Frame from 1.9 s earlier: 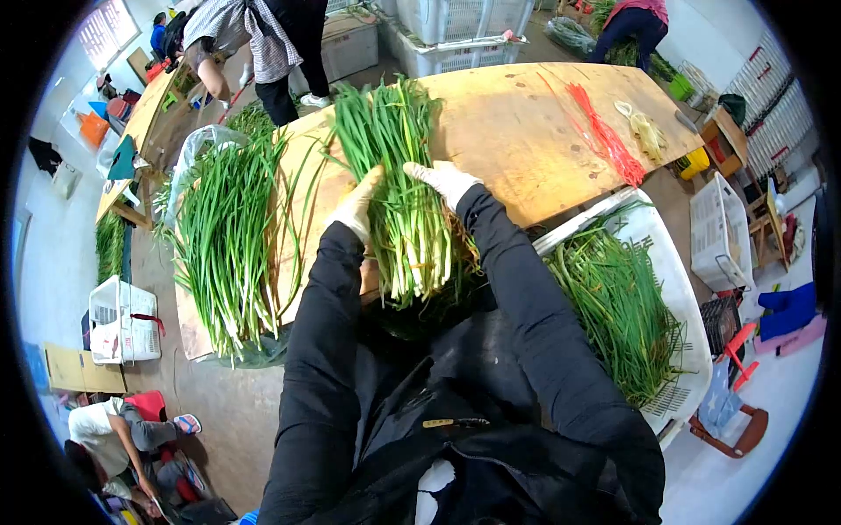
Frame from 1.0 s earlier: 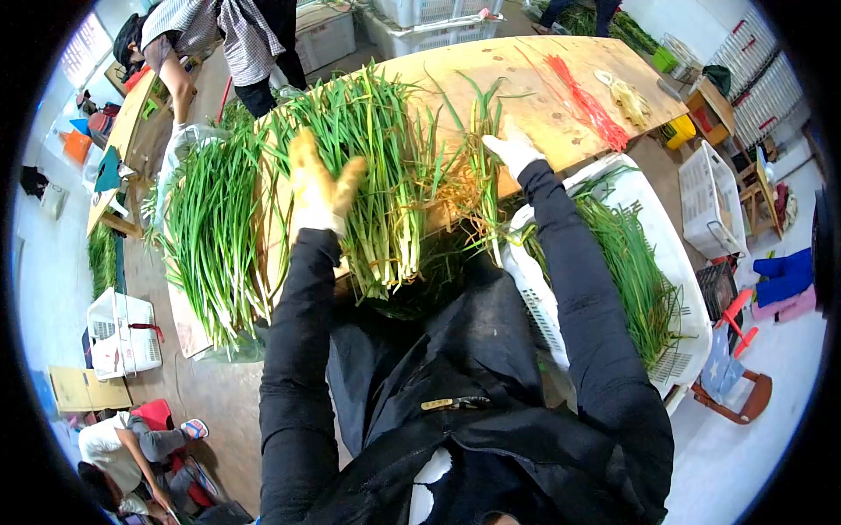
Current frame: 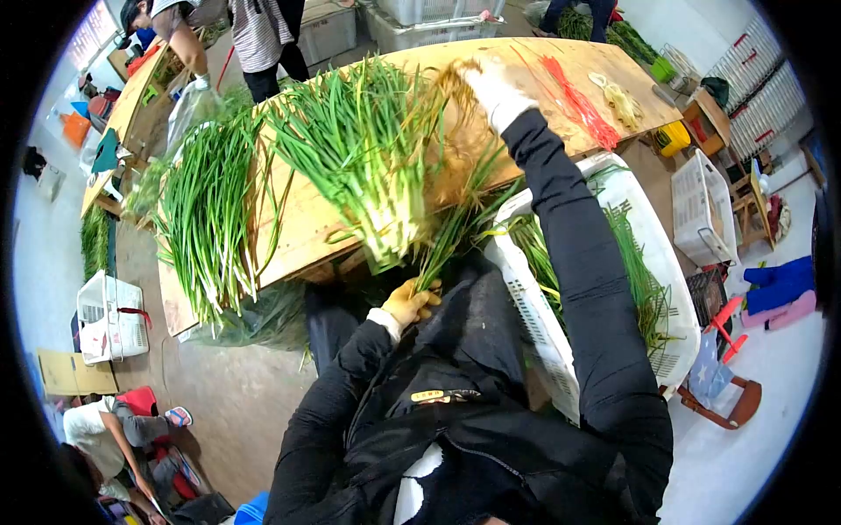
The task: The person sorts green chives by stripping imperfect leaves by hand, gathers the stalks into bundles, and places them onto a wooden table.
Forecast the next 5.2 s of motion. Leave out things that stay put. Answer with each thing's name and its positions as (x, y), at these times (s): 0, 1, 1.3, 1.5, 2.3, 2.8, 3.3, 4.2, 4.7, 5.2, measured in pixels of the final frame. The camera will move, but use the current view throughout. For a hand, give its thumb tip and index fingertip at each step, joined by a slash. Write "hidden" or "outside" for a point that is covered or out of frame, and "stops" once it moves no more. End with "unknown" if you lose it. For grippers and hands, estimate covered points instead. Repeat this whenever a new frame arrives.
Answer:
large bunch of green chives: (368, 160) (350, 142) (362, 144) (366, 142) (358, 155) stops
single chive stalk: hidden hidden hidden hidden (402, 239) (439, 239) (457, 221) (391, 262) (342, 247) (432, 305)
handful of withered chive leaves: (453, 89) (425, 171) (567, 222) (654, 333) hidden hidden hidden hidden hidden hidden
left hand: (428, 295)/(435, 283) (402, 158)/(347, 135) (421, 174)/(357, 141) (416, 162)/(365, 138) (367, 281)/(381, 274) (354, 299)/(375, 289) (394, 349)/(389, 292) (384, 280)/(404, 270) (350, 258)/(363, 243) (355, 253)/(368, 239)
right hand: (457, 69)/(462, 62) (426, 128)/(413, 138) (681, 199)/(672, 201) (778, 291)/(764, 306) (404, 244)/(400, 240) (458, 214)/(455, 216) (458, 202)/(450, 204) (413, 294)/(417, 292) (438, 359)/(447, 350) (520, 355)/(510, 350)

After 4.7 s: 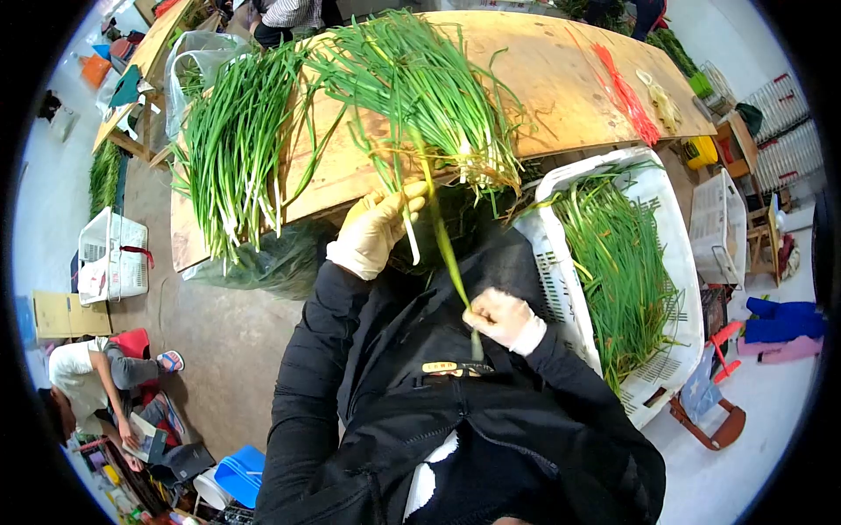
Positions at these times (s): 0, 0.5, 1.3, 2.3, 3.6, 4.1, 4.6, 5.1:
large bunch of green chives: (423, 94) (423, 94) (423, 94) (423, 94) (491, 14) outside outside outside
single chive stalk: (392, 184) (479, 259) (670, 181) (185, 77) hidden hidden hidden hidden
left hand: (401, 196)/(413, 184) (404, 193)/(417, 182) (488, 309)/(509, 247) (221, 83)/(227, 52) outside outside unknown
right hand: (472, 318)/(481, 311) (560, 323)/(549, 317) (783, 168)/(765, 159) (458, 286)/(443, 278) outside outside outside outside

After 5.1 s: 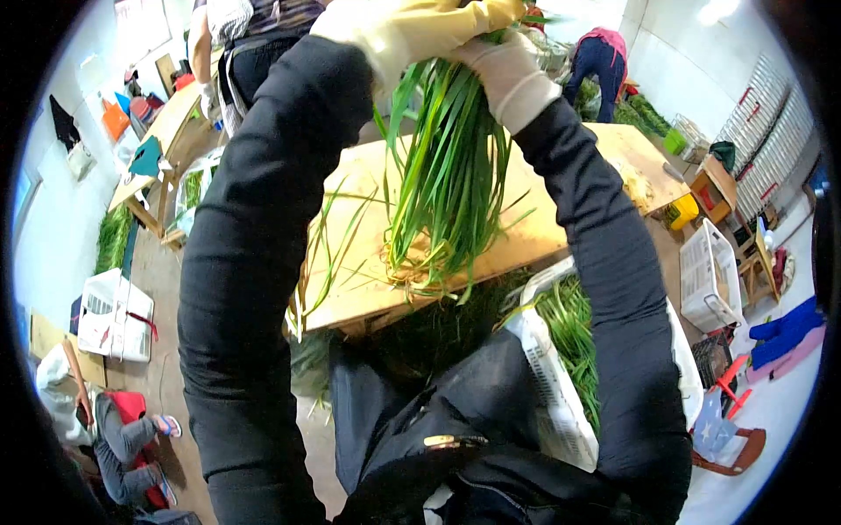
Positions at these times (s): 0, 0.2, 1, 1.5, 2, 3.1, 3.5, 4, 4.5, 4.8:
large bunch of green chives: (447, 151) (467, 161) (593, 295) (585, 370) (614, 373) (591, 360) (557, 308) (408, 267) (316, 292) (305, 305)
left hand: (522, 20)/outside (515, 76)/(520, 17) (424, 374)/(422, 365) (442, 349)/(448, 348) (434, 249)/(412, 224) (436, 401)/(442, 407) (449, 377)/(450, 278) (357, 148)/(378, 140) (201, 221)/(220, 211) (178, 239)/(194, 227)
right hand: (451, 53)/(448, 21) (502, 46)/(479, 25) (758, 140)/(761, 164) (747, 265)/(744, 281) (775, 272)/(773, 291) (732, 296)/(726, 310) (641, 161)/(633, 173) (491, 311)/(483, 267) (514, 349)/(509, 344) (458, 375)/(463, 352)

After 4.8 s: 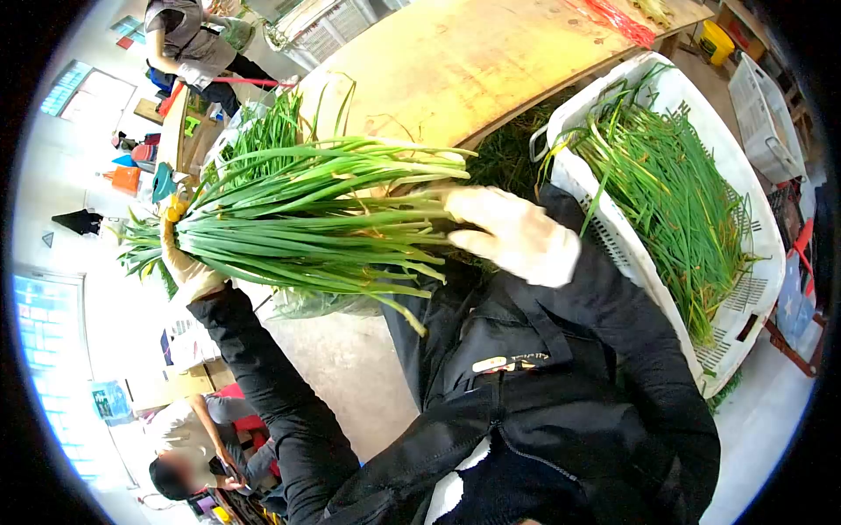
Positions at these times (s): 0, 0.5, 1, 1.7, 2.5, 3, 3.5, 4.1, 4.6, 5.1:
large bunch of green chives: (302, 220) (296, 239) (298, 253) (298, 281) (279, 312) (311, 340) (337, 322) (303, 328) (303, 341) (317, 285)
single chive stalk: hidden hidden hidden hidden hidden hidden hidden (500, 172) outside (458, 81)
left hand: (163, 220)/(172, 203) (158, 241)/(170, 221) (171, 269)/(180, 250) (176, 291)/(183, 276) (166, 322)/(172, 309) (190, 321)/(199, 310) (206, 305)/(212, 311) (201, 319)/(206, 311) (174, 347)/(180, 324) (189, 283)/(195, 268)
right hand: (458, 240)/(463, 209) (447, 235)/(452, 235) (411, 210)/(395, 204) (416, 237)/(407, 232) (439, 293)/(434, 291) (492, 217)/(495, 215) (494, 211)/(500, 209) (508, 110)/(518, 108) (487, 26)/(465, 8) (414, 215)/(378, 208)

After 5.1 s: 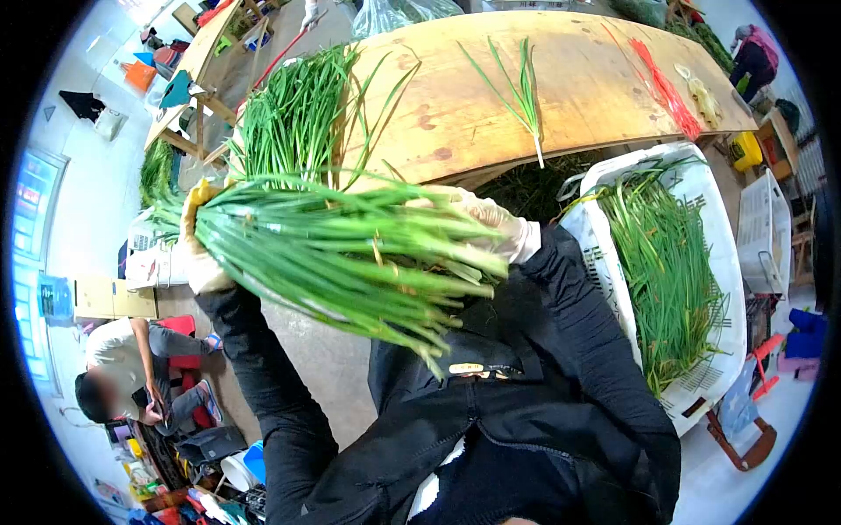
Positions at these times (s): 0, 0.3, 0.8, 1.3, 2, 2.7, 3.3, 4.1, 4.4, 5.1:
large bunch of green chives: (328, 249) (311, 237) (323, 213) (316, 202) (317, 201) (270, 193) (288, 134) (295, 75) (344, 88) (323, 94)
left hand: (189, 203)/(201, 189) (190, 205)/(198, 194) (196, 168)/(203, 161) (184, 140)/(199, 137) (198, 118)/(221, 97) (126, 131)/(148, 116) (158, 70)/(177, 61) outside outside (198, 39)/(201, 12)
right hand: (467, 216)/(428, 195) (528, 234)/(516, 241) (451, 218)/(445, 218) (452, 228)/(436, 208) (488, 278)/(489, 272) (466, 217)/(438, 170) (503, 257)/(512, 250) (469, 248)/(459, 201) (473, 197)/(453, 163) (562, 276)/(551, 292)

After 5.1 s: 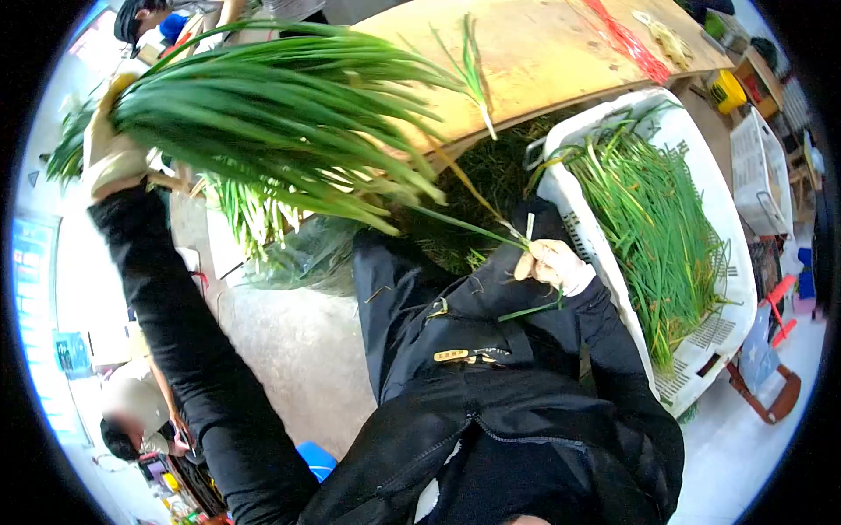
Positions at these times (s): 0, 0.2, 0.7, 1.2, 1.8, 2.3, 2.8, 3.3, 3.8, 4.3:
large bunch of green chives: (256, 118) (223, 143) (240, 144) (241, 153) (238, 167) (209, 296) (234, 198) (526, 123) (544, 156) (605, 183)
left hand: (137, 101)/(134, 77) (110, 128)/(110, 106) (106, 107)/(119, 98) (110, 104)/(121, 95) (102, 130)/(120, 113) (103, 261)/(115, 225) (187, 131)/(202, 104) (387, 211)/(368, 170) (433, 226)/(430, 226) (416, 245)/(408, 207)
right hand: (531, 248)/(523, 266) (538, 262)/(528, 282) (423, 206)/(408, 171) (436, 241)/(435, 241) (409, 252)/(399, 242) (481, 100)/(491, 91) (321, 196)/(279, 96) (566, 62)/(559, 54) (592, 104)/(585, 102) (700, 126)/(696, 129)

